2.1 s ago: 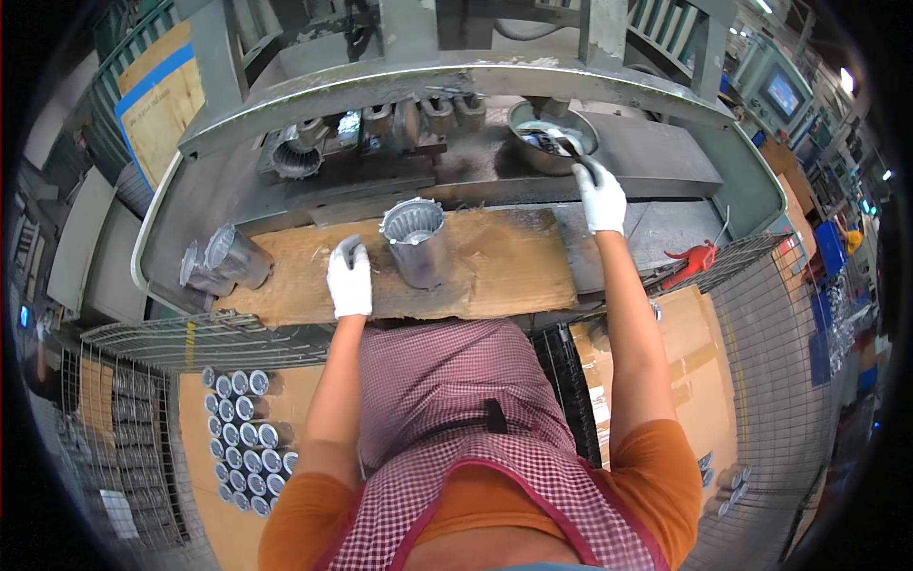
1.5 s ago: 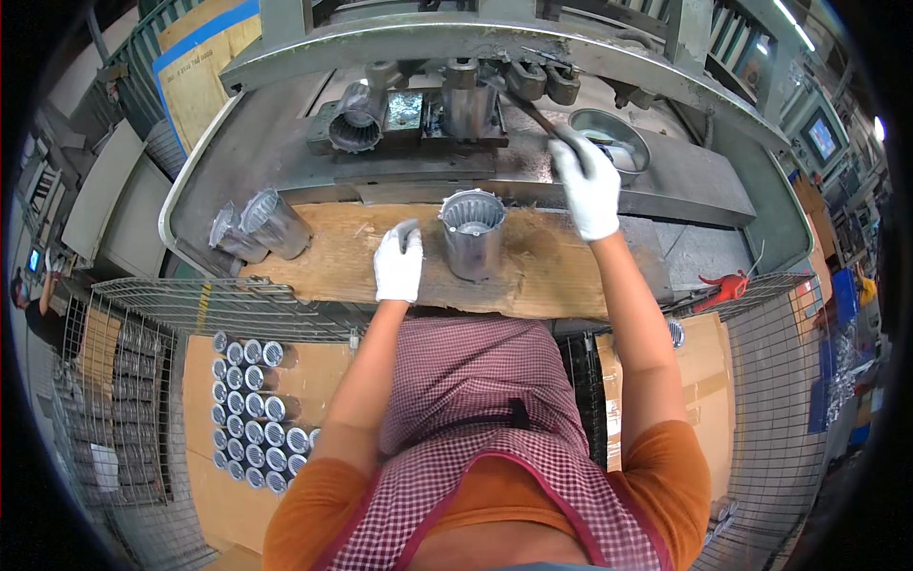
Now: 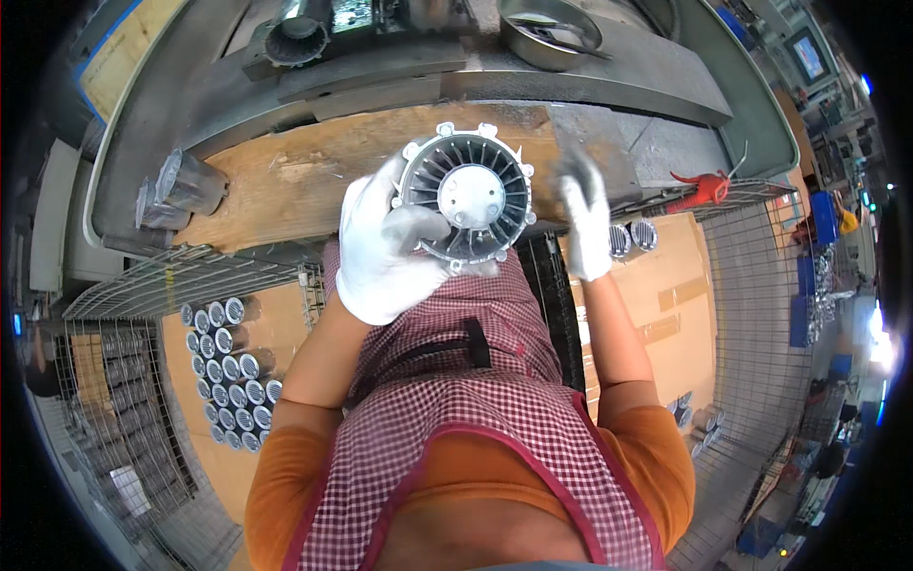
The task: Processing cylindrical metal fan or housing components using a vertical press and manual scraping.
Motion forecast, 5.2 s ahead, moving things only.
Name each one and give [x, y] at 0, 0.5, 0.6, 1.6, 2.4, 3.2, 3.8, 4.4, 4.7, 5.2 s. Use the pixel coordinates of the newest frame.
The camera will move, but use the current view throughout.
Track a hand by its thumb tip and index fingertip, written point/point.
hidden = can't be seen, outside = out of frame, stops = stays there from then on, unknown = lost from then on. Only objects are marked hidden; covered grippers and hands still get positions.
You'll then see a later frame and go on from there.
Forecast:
finned cylindrical metal housing: [466, 197] [635, 254] [676, 255] [669, 234] stops
finned cylindrical metal housing: [191, 184] [191, 184] [191, 184] [191, 184] [164, 194] [245, 161] stops
left hand: [497, 277]/[471, 218] [446, 192]/[402, 123] [418, 177]/[381, 124] [384, 166]/[375, 152] [198, 139]/[176, 146] [385, 138]/[374, 122] [366, 122]/[346, 108] [380, 141]/[364, 133] [369, 142]/[356, 143] [335, 128]/[321, 109]
right hand: [564, 177]/[575, 147] [680, 249]/[648, 214] [705, 280]/[679, 240] [696, 213]/[701, 216] [653, 132]/[656, 142] [661, 120]/[674, 129] [663, 122]/[673, 125] [664, 124]/[672, 126] [649, 147]/[660, 148] [637, 138]/[637, 155]

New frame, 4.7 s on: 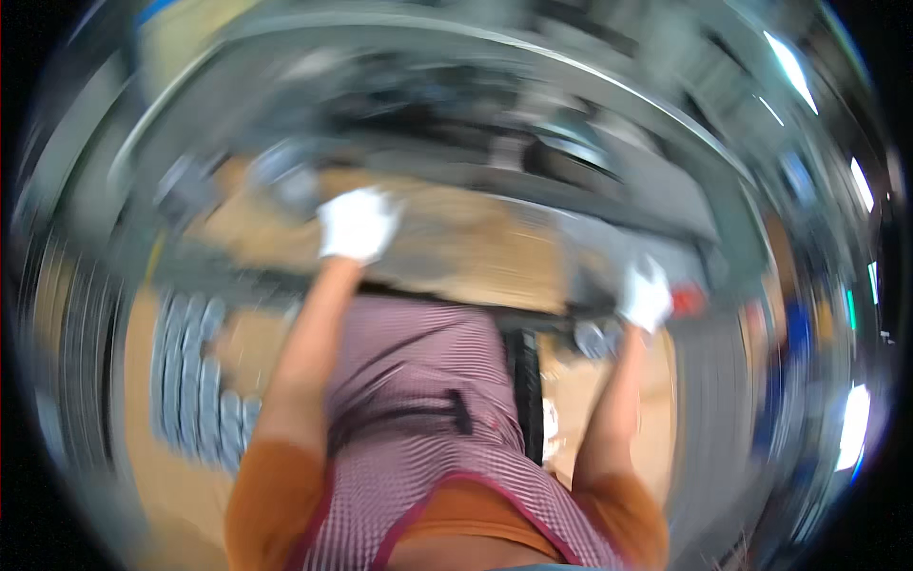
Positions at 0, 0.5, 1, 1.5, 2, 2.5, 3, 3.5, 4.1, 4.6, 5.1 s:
left hand: [395, 208]/[381, 206] [368, 186]/[360, 164] [372, 188]/[358, 170] [366, 192]/[354, 173] [370, 189]/[358, 173] [368, 179]/[351, 151] [375, 190]/[351, 190] [393, 205]/[383, 186] [390, 214]/[379, 200] stops
right hand: [634, 259]/[644, 261] [626, 250]/[623, 266] [627, 244]/[622, 255] [624, 244]/[620, 256] [627, 245]/[623, 257] [621, 241]/[615, 250] [623, 240]/[621, 251] [641, 266]/[648, 269] [639, 255]/[640, 263] stops

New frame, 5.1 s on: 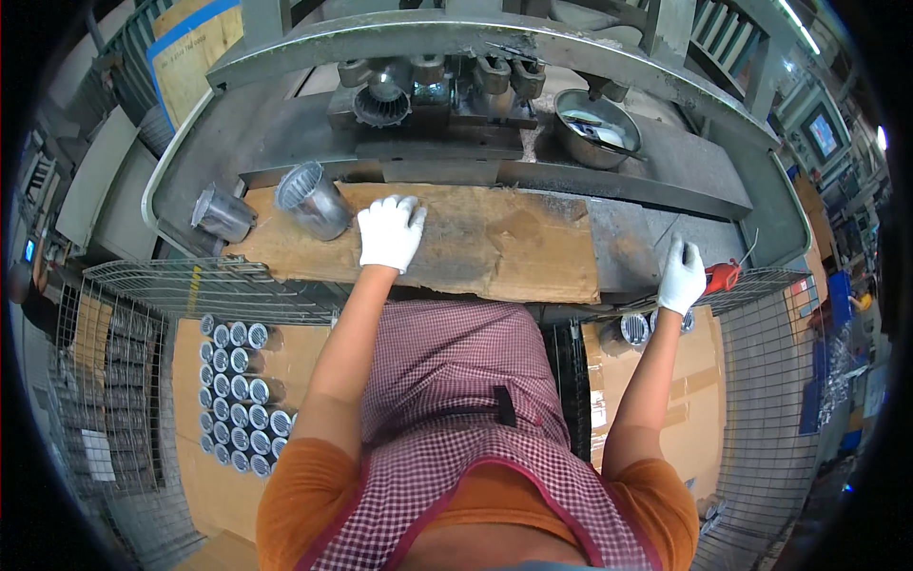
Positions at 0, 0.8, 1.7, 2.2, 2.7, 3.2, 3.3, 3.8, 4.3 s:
finned cylindrical metal housing: [489, 97] [489, 97] [489, 97] [504, 82] [464, 211] stops
finned cylindrical metal housing: [382, 98] [382, 98] [382, 98] [382, 98] [354, 86] [449, 78] [450, 78] [453, 88] [453, 88]
finned cylindrical metal housing: [312, 200] [312, 200] [312, 200] [312, 200] [312, 200] [312, 200] [312, 200] [317, 198] [324, 108]
left hand: [420, 211]/[410, 201] [420, 208]/[407, 195] [428, 213]/[415, 209] [433, 210]/[422, 201] [387, 92]/[373, 102] [462, 103]/[453, 91] [462, 91]/[451, 77] [355, 176]/[321, 188] [294, 94]/[302, 88]
right hand: [677, 236]/[679, 248] [677, 235]/[679, 245] [674, 230]/[686, 226] [499, 76]/[510, 74] [452, 226]/[464, 217] [445, 129]/[474, 125] [447, 127]/[474, 123] [452, 117]/[472, 115] [683, 226]/[688, 221]

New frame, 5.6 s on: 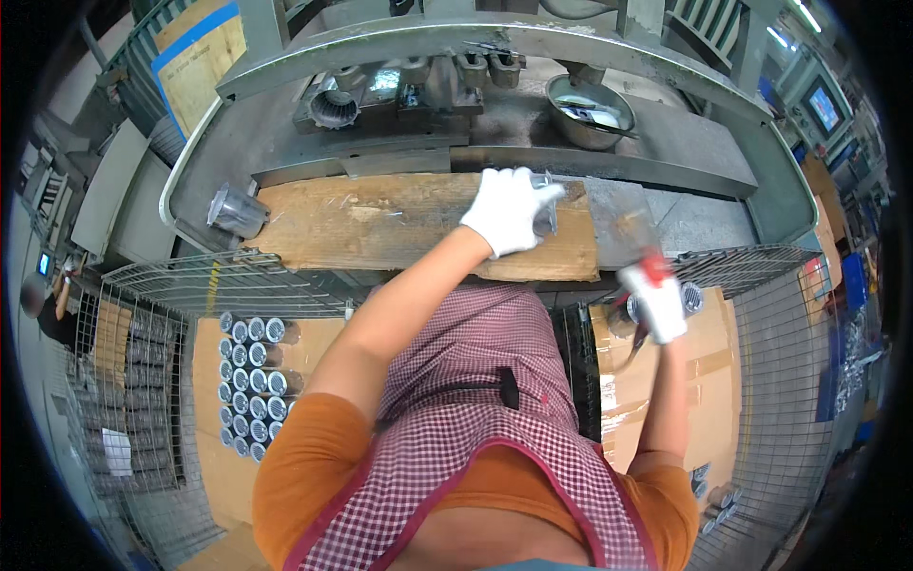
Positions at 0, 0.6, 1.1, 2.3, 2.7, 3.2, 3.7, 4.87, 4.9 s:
finned cylindrical metal housing: [539, 204] [521, 208] [518, 214] [455, 201] [455, 201] [455, 201] [455, 201] [457, 197] [463, 203]
dark-handled brush: [602, 126] [602, 126] [602, 126] [602, 126] [605, 123] [615, 138] [447, 93] [602, 123] [602, 123]
red air blow gun: [652, 268] [563, 272] [568, 264] hidden [719, 255] stops
left hand: [541, 233]/[551, 191] [530, 231]/[532, 198] [523, 237]/[525, 203] [391, 198]/[367, 186] [394, 199]/[379, 188] [401, 199]/[391, 191] [405, 202]/[399, 196] [469, 240]/[441, 216] [470, 249]/[442, 225]
right hand: [626, 274]/[630, 274] [540, 284]/[547, 269] [549, 277]/[567, 274] [688, 219]/[723, 210] [613, 131]/[618, 129] [619, 162]/[627, 154] [459, 111]/[464, 94] [617, 142]/[636, 127] [621, 148]/[646, 127]

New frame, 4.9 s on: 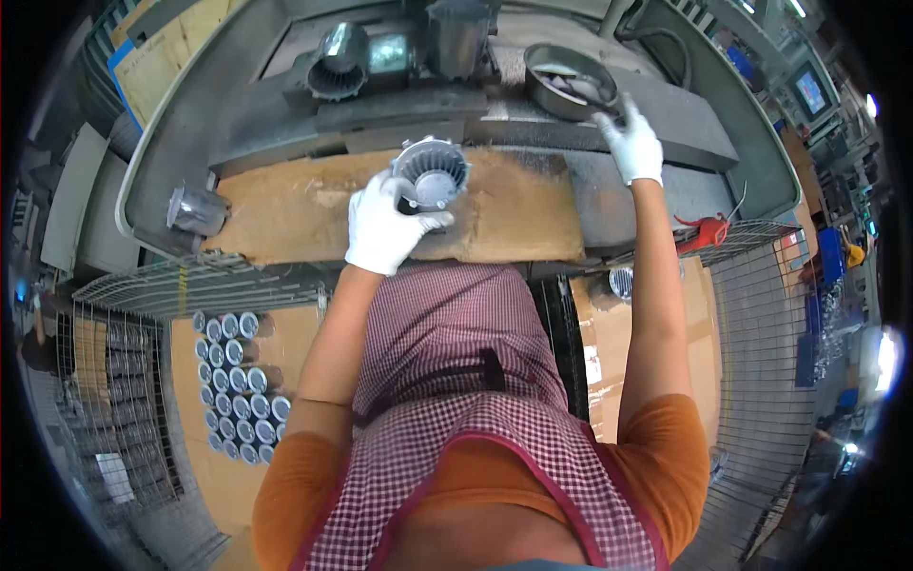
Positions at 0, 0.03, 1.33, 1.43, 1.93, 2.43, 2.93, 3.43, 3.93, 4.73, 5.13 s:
finned cylindrical metal housing: [431, 177] [438, 184] [637, 357] [632, 353] [597, 348] [587, 350] [715, 303] [693, 269] stops
left hand: [445, 222]/[413, 197] [447, 232]/[416, 207] [455, 204]/[437, 164] [449, 203]/[429, 164] [449, 201]/[429, 167] [449, 200]/[430, 167] [443, 205]/[427, 177] [431, 211]/[425, 193] [449, 207]/[438, 193] [320, 278]/[316, 274] [325, 422]/[330, 431]
right hand: [600, 116]/[619, 100] [604, 121]/[629, 101] [648, 333]/[628, 309] [657, 327]/[632, 295] [648, 345]/[614, 298] [653, 339]/[595, 295] [728, 309]/[733, 310] [680, 263]/[705, 264] [718, 254]/[726, 253] [672, 184]/[673, 184] [651, 218]/[670, 224]

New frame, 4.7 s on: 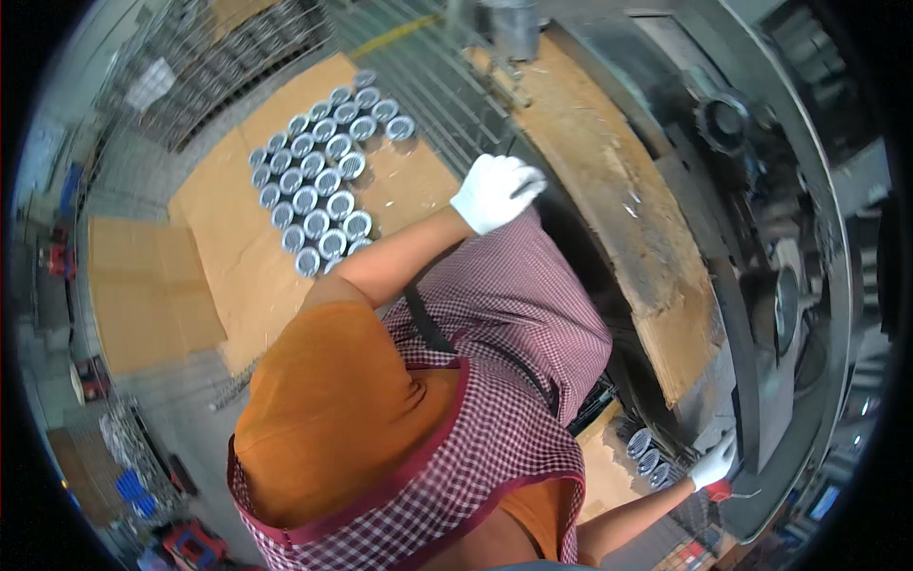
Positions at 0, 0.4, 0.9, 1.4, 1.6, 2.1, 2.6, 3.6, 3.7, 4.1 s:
finned cylindrical metal housing: [357, 226] [357, 226] [357, 226] [393, 193] [417, 139] [592, 55] [585, 107] [559, 61] stops
left hand: [538, 189]/[535, 183] [352, 253]/[344, 260] [373, 237]/[354, 246] [394, 192]/[375, 195] [405, 150]/[373, 154] [581, 60]/[579, 39] [612, 87]/[576, 43] [364, 204]/[346, 206] [355, 255]/[341, 256] [372, 243]/[355, 250]
right hand: [733, 433]/[730, 433] [706, 434]/[706, 450] [704, 450]/[704, 467] [699, 446]/[699, 459] [700, 442]/[696, 457] [706, 432]/[698, 443] [704, 430]/[696, 441] [711, 436]/[707, 458] [708, 425]/[706, 447] [705, 443]/[701, 460]

